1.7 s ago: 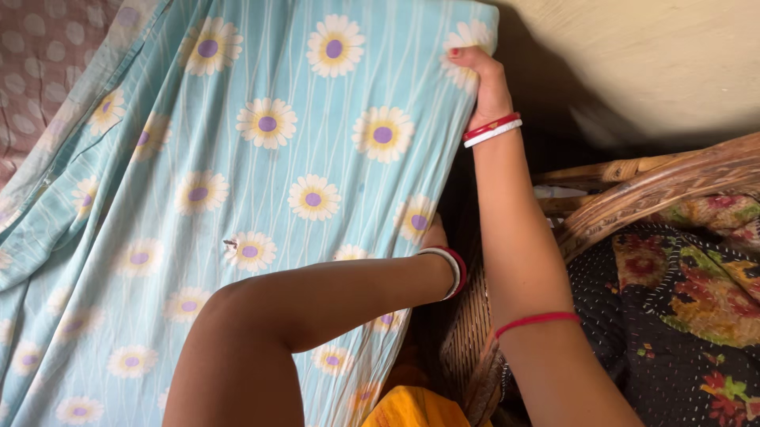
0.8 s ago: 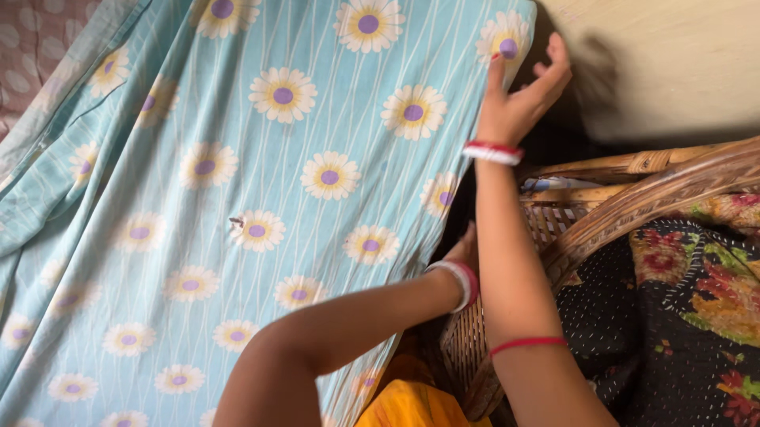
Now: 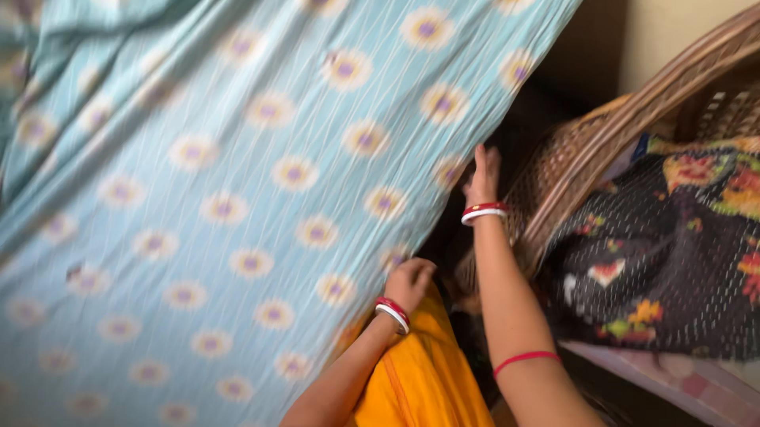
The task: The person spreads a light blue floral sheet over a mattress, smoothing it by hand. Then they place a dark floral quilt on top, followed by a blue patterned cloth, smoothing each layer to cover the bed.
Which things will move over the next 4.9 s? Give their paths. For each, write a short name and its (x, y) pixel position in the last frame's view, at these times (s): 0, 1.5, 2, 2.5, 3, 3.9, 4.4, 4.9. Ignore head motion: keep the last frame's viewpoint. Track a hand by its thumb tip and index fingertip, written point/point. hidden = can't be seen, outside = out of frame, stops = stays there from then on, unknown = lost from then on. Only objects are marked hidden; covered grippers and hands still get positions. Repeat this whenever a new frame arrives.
light blue floral sheet: (237, 178) (278, 335) (280, 340) (284, 323) (291, 308) (298, 311) (299, 317) (294, 334)
left hand: (426, 274)/(428, 271) (388, 342)/(404, 331) (370, 366)/(370, 347) (390, 358)/(404, 339) (411, 332)/(418, 326) (412, 318)/(420, 311) (396, 322)/(405, 313) (376, 354)/(376, 338)
right hand: (479, 148)/(483, 142) (464, 231)/(473, 222) (455, 223)/(447, 214) (521, 219)/(494, 214) (534, 214)/(529, 210) (480, 213)/(501, 200) (467, 210)/(469, 201) (491, 203)/(481, 176)

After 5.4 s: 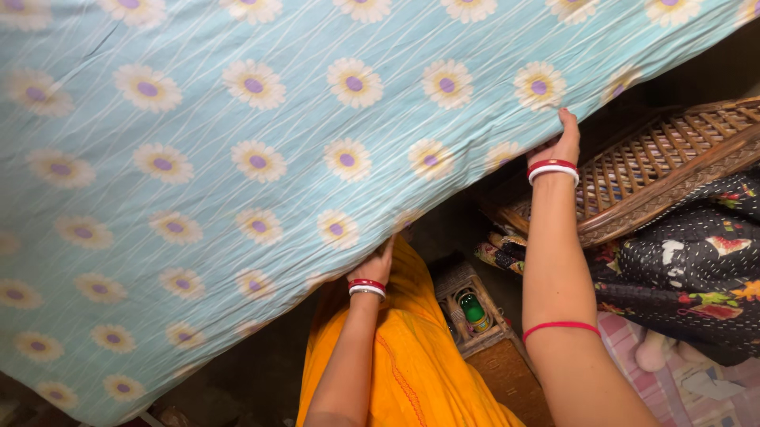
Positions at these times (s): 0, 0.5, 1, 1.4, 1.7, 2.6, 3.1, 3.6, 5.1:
light blue floral sheet: (261, 148) (195, 201) (203, 248) (216, 270) (231, 268) (215, 310) (214, 316) (197, 325) (213, 311)
left hand: (388, 249)/(381, 232) (337, 326)/(335, 310) (181, 396)/(195, 373) (189, 388)/(198, 372) (197, 376)/(206, 362) (172, 394)/(198, 367) (176, 409)/(220, 390) (139, 416)/(149, 400) outside
right hand: (566, 112)/(553, 104) (453, 209)/(447, 200) (305, 329)/(301, 309) (334, 292)/(338, 284) (340, 287)/(344, 280) (303, 321)/(315, 310) (307, 318)/(314, 307) (275, 337)/(274, 315) (360, 318)/(363, 300)

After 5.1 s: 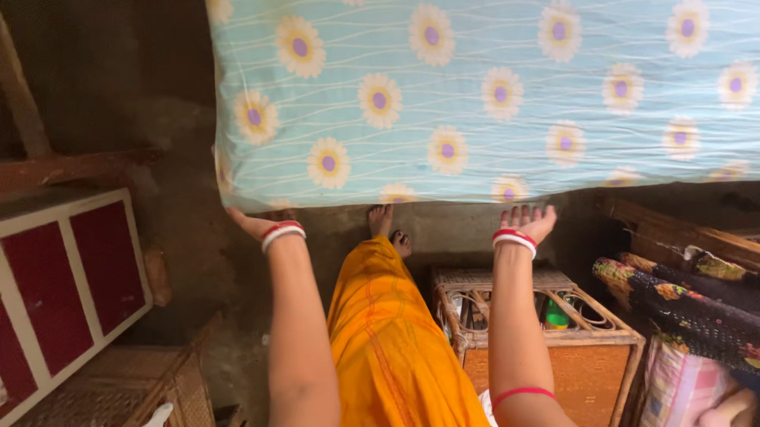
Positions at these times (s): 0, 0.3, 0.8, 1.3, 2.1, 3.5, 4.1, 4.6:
light blue floral sheet: (475, 95) (486, 99) (488, 82) (453, 42) outside outside outside outside
left hand: (226, 208)/(243, 197) (215, 174)/(238, 166) (221, 180)/(233, 168) (227, 199)/(229, 194) (269, 112)/(268, 108) outside outside unknown
right hand: (557, 203)/(540, 198) (577, 179)/(564, 178) (551, 185)/(567, 181) (425, 102)/(450, 71) (244, 93)/(241, 60) outside outside outside

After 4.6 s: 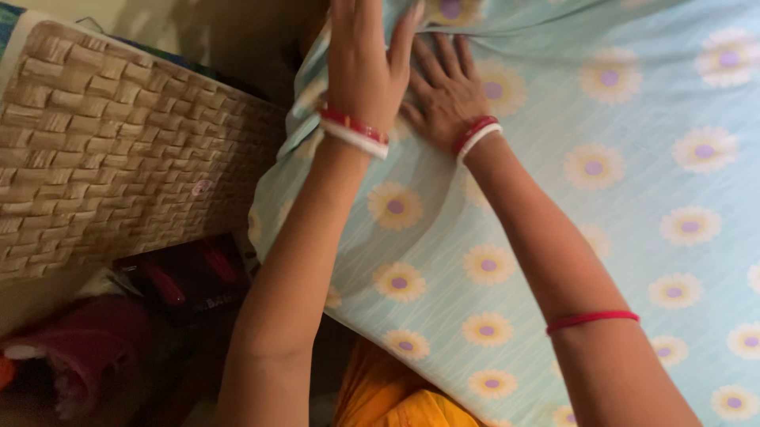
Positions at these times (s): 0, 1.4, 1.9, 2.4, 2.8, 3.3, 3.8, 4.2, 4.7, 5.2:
light blue floral sheet: (558, 202) (586, 264) (536, 222) (544, 231) (545, 209) (564, 201) (544, 203) (553, 214) (565, 227) (585, 266)
right hand: (400, 109)/(401, 59) (543, 171)/(544, 164) (455, 109)/(483, 99) (420, 133)/(403, 114) (335, 207)/(320, 187) (364, 210)/(358, 191) (310, 169)/(325, 173) (356, 231)/(342, 202) (442, 374)/(425, 360) (491, 415)/(456, 405)

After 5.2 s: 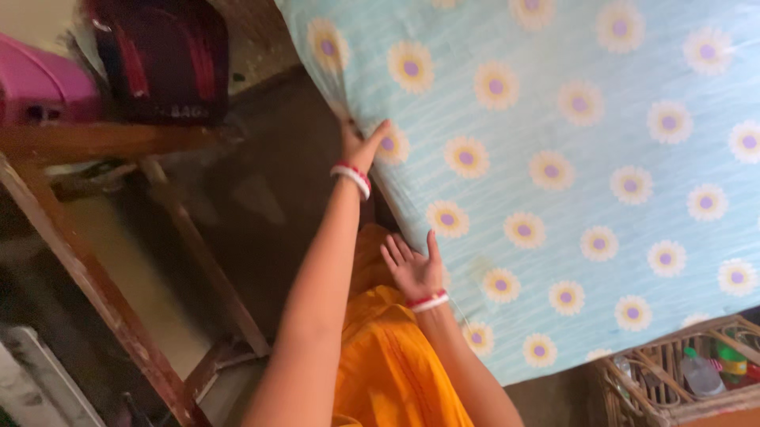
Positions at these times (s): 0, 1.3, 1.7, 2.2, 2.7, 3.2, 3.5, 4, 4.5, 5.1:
light blue floral sheet: (558, 160) (561, 173) (554, 158) (546, 144) (569, 172) (605, 207) (613, 227) (604, 220) outside outside
left hand: (386, 121)/(365, 110) (365, 104)/(356, 100) (342, 11)/(296, 16) outside (383, 159)/(363, 156) (450, 309)/(438, 298) (466, 325)/(449, 307) (448, 320)/(419, 324) outside outside
right hand: (431, 233)/(400, 232) (432, 254)/(425, 241) (426, 231)/(401, 221) (420, 229)/(388, 222) (478, 238)/(477, 230) (491, 350)/(500, 325) (494, 360)/(508, 335) (491, 361)/(504, 334) outside outside

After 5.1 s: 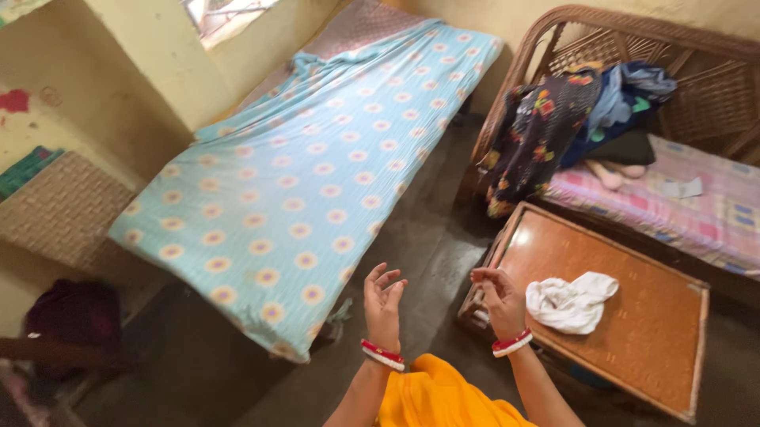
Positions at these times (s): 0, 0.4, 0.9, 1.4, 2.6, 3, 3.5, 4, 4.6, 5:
light blue floral sheet: (303, 178) (303, 178) (303, 178) (303, 178) (303, 178) (303, 178) (303, 178) (388, 11) (401, 30) (392, 17)
left hand: (398, 283)/(386, 264) (420, 222)/(410, 208) (420, 138)/(414, 129) (436, 68)/(438, 66) (448, 1)/(451, 2) outside outside outside/(382, 5) outside/(361, 10) outside
right hand: (485, 278)/(477, 272) (534, 228)/(527, 224) (510, 144)/(503, 143) (515, 75)/(509, 74) outside outside outside outside outside outside

